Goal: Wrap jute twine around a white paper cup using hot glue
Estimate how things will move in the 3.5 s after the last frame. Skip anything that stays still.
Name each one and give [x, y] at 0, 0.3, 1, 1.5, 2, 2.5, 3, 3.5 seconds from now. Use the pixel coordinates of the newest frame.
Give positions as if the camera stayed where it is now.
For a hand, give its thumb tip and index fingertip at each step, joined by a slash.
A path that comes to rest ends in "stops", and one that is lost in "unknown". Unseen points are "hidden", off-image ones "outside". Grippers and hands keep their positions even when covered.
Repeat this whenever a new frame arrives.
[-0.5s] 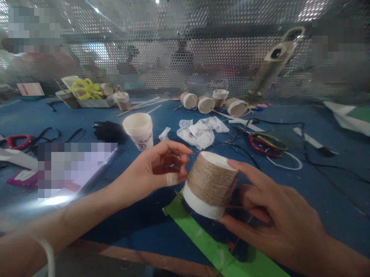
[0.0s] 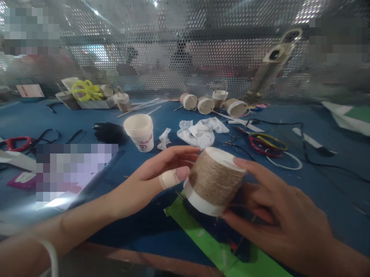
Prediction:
twine-wrapped white paper cup: [214, 182] [207, 184] [189, 178] [187, 171] [184, 166] [182, 160] [187, 163] [185, 163]
dark blue hot glue gun: [220, 230] [220, 230] [220, 230] [220, 230] [232, 188] [316, 140] [291, 201] [281, 202]
left hand: [195, 171]/[204, 153] [210, 236]/[205, 155] [187, 199]/[190, 137] [189, 176]/[192, 141] [185, 166]/[186, 136] [191, 160]/[184, 138] [192, 153]/[193, 146] [188, 154]/[190, 146]
right hand: [226, 201]/[225, 159] [217, 206]/[217, 159] [229, 257]/[235, 188] [224, 252]/[225, 181] [230, 186]/[229, 181] [273, 160]/[262, 163] [246, 189]/[257, 198] [243, 193]/[256, 202]

